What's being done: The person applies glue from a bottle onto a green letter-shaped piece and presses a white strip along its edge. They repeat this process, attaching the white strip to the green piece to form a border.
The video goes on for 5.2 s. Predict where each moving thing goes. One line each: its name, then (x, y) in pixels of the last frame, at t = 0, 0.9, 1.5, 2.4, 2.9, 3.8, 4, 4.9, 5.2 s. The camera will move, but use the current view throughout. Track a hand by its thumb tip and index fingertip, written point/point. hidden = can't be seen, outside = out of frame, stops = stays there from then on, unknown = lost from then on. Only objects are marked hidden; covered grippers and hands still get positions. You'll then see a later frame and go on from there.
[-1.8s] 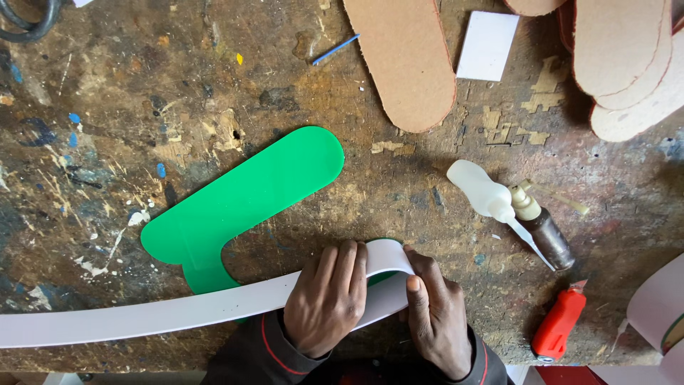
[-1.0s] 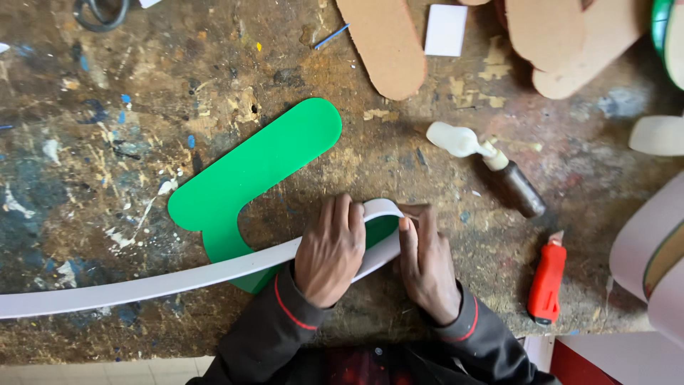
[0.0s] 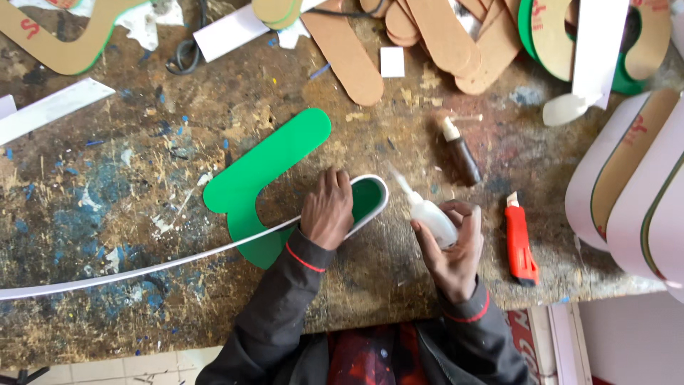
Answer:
long white strip: (246, 241) (237, 243) (238, 243) (237, 243) (235, 244) (233, 246) (236, 245) (240, 244) (241, 241)
white glue bottle with long nozzle: (432, 221) (391, 207) (388, 210) (402, 143) stops
brown spray bottle: (462, 156) (462, 156) (462, 156) (462, 156) (457, 163) (451, 192) (493, 150) (485, 129) (485, 129)
left hand: (341, 194)/(340, 182) (340, 189)/(342, 183) (341, 192)/(343, 185) (341, 193)/(343, 183) (340, 192)/(341, 182) (340, 195)/(343, 184) (339, 196)/(342, 185) (339, 207)/(343, 182) (340, 208)/(344, 186)
right hand: (410, 225)/(443, 206) (377, 205)/(394, 192) (373, 207)/(388, 196) (388, 184)/(408, 181) (451, 166)/(456, 153) (441, 198)/(452, 177) (485, 185)/(517, 169) (361, 184)/(361, 174) (352, 174)/(358, 179)

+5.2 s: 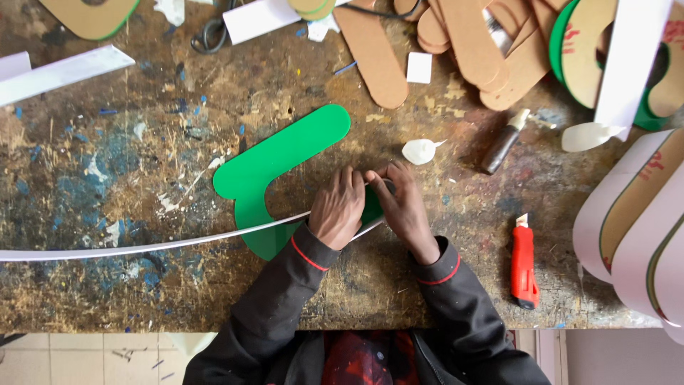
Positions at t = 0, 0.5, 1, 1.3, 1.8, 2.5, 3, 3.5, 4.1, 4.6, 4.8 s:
long white strip: (246, 230) (251, 230) (257, 234) (258, 226) (269, 205) (275, 199) stops
left hand: (348, 208)/(356, 187) (328, 208)/(335, 192) (333, 207)/(330, 206) (332, 207)/(328, 203) (328, 188)/(332, 184) (331, 185)/(334, 187) (333, 190)/(335, 192) (334, 185)/(336, 185) stops
right hand: (367, 176)/(371, 181) (368, 175)/(377, 173) (368, 172)/(370, 171) (364, 171)/(367, 171) (364, 160)/(372, 163) (362, 159)/(378, 163) (370, 162)/(382, 163) (378, 161)/(386, 165) (376, 161)/(379, 166) stops

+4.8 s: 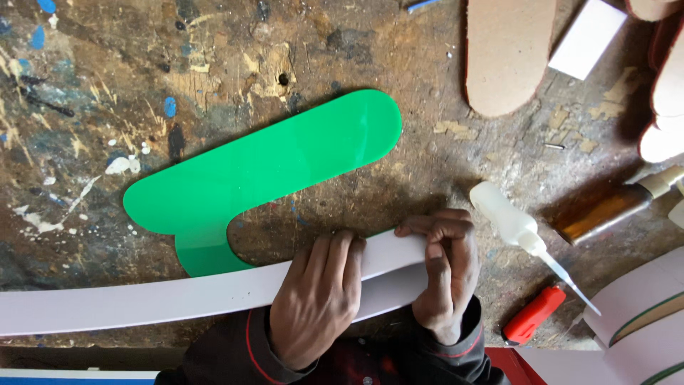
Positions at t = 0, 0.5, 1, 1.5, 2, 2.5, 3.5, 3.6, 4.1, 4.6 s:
long white strip: (256, 287) (241, 313) (217, 306) (200, 313) (195, 327) (198, 332) (200, 329) (200, 329) (202, 312) (201, 313)
white glue bottle with long nozzle: (506, 217) (506, 217) (516, 239) (440, 348) (420, 322) (438, 307) (382, 310) (387, 306) (562, 238) (553, 235)
brown spray bottle: (607, 211) (607, 211) (607, 211) (607, 211) (607, 211) (607, 211) (607, 211) (607, 211) (607, 211) (633, 252)
left hand: (359, 255)/(356, 241) (349, 261)/(353, 258) (336, 264)/(351, 260) (328, 263)/(353, 259) (334, 270)/(361, 262) (335, 274)/(360, 264) (324, 279)/(359, 262) (323, 277)/(358, 262) (335, 263)/(356, 243) (331, 263)/(350, 248)
right hand: (437, 248)/(427, 249) (456, 278)/(438, 253) (512, 276)/(527, 249) (436, 374)/(461, 356) (418, 348)/(440, 329) (436, 331)/(461, 319) (372, 339)/(397, 326) (377, 335)/(401, 319) (558, 268)/(628, 268) (647, 294)/(671, 279)

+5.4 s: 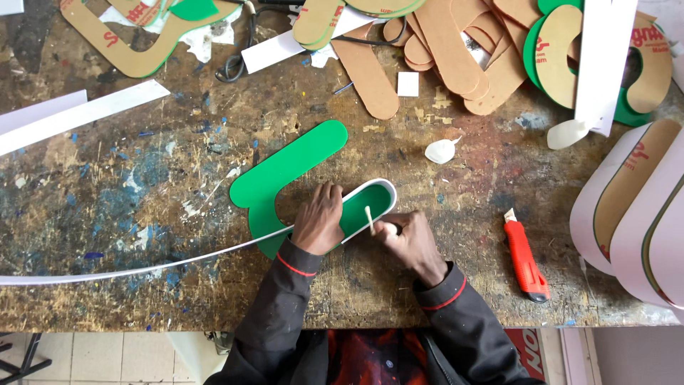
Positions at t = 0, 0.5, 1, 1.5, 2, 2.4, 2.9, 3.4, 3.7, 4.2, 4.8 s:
long white strip: (251, 242) (252, 242) (251, 241) (252, 243) (255, 240) (256, 239) (259, 239) (256, 247) (254, 257) (254, 257) (261, 254)
brown spray bottle: (390, 230) (385, 238) (407, 229) (427, 182) (435, 189) stops
left hand: (330, 218)/(338, 200) (330, 217)/(340, 197) (331, 217)/(339, 200) (327, 217)/(337, 200) (329, 220)/(334, 198) (328, 223)/(335, 200) (324, 220)/(324, 211) (321, 221)/(314, 223) stops
right hand: (372, 223)/(392, 242) (364, 235)/(382, 244) (384, 228)/(399, 235) (425, 181)/(428, 170) (362, 190)/(365, 188) (367, 183)/(364, 194) (369, 176)/(365, 192) (369, 183)/(366, 195) (369, 187)/(367, 198) (362, 190)/(365, 197) (351, 245)/(358, 222)

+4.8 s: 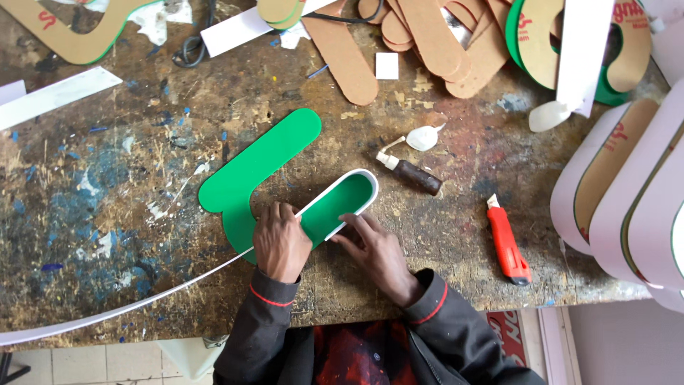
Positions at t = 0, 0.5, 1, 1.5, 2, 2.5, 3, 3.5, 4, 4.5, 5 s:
green letter-shaped piece: (242, 188) (253, 185) (253, 186) (256, 188) stops
long white strip: (237, 258) (247, 258) (249, 256) (265, 246) (273, 246) (272, 242) (272, 238) (270, 243) (274, 249) (263, 247) (265, 254)
left hand: (298, 218)/(294, 217) (308, 212)/(305, 208) (307, 215)/(307, 209) (304, 199)/(305, 188) (308, 187)/(310, 179) (305, 193)/(313, 182) (311, 184)/(315, 184) (297, 194)/(303, 190) (302, 194)/(305, 192) (306, 205)/(311, 181) (311, 221)/(317, 199)
right hand: (332, 242)/(339, 218) (346, 226)/(354, 192) (344, 228)/(359, 196) (355, 231)/(373, 208) (360, 239)/(381, 218) (352, 237)/(378, 215) (364, 223)/(386, 203) (354, 237)/(378, 214) (360, 243)/(386, 220) (350, 231)/(376, 210) (345, 224)/(366, 202)

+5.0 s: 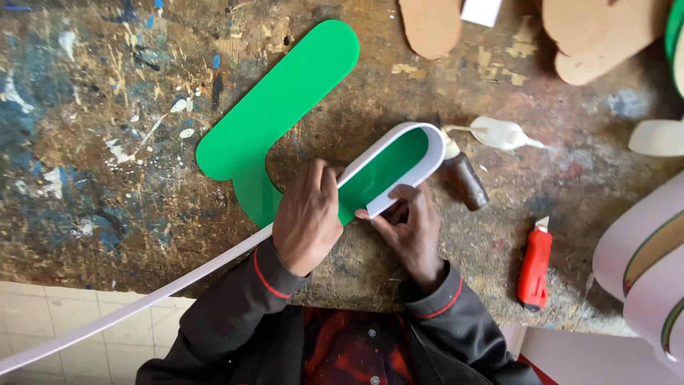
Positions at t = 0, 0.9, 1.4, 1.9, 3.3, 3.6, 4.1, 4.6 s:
long white strip: (262, 235) (282, 227) (280, 231) (279, 229) (277, 227) stops
white glue bottle with long nozzle: (499, 134) (499, 206) (401, 252) (385, 239) (397, 265) (538, 187) stops
brown spray bottle: (463, 178) (463, 178) (463, 178) (463, 178) (463, 178) (463, 178) (475, 174) (389, 246)
left hand: (323, 202)/(336, 177) (320, 204)/(325, 190) (316, 210)/(330, 199) (314, 212)/(333, 188) (307, 215)/(333, 183) (311, 204)/(327, 182) (311, 205)/(328, 183) (311, 209)/(329, 183)
right hand: (363, 213)/(396, 193) (495, 223)/(521, 213) (382, 253)/(413, 240) (370, 238)/(394, 228) (386, 262)/(405, 246) (519, 195)/(570, 199) (461, 192)/(488, 176) (373, 246)/(377, 266)

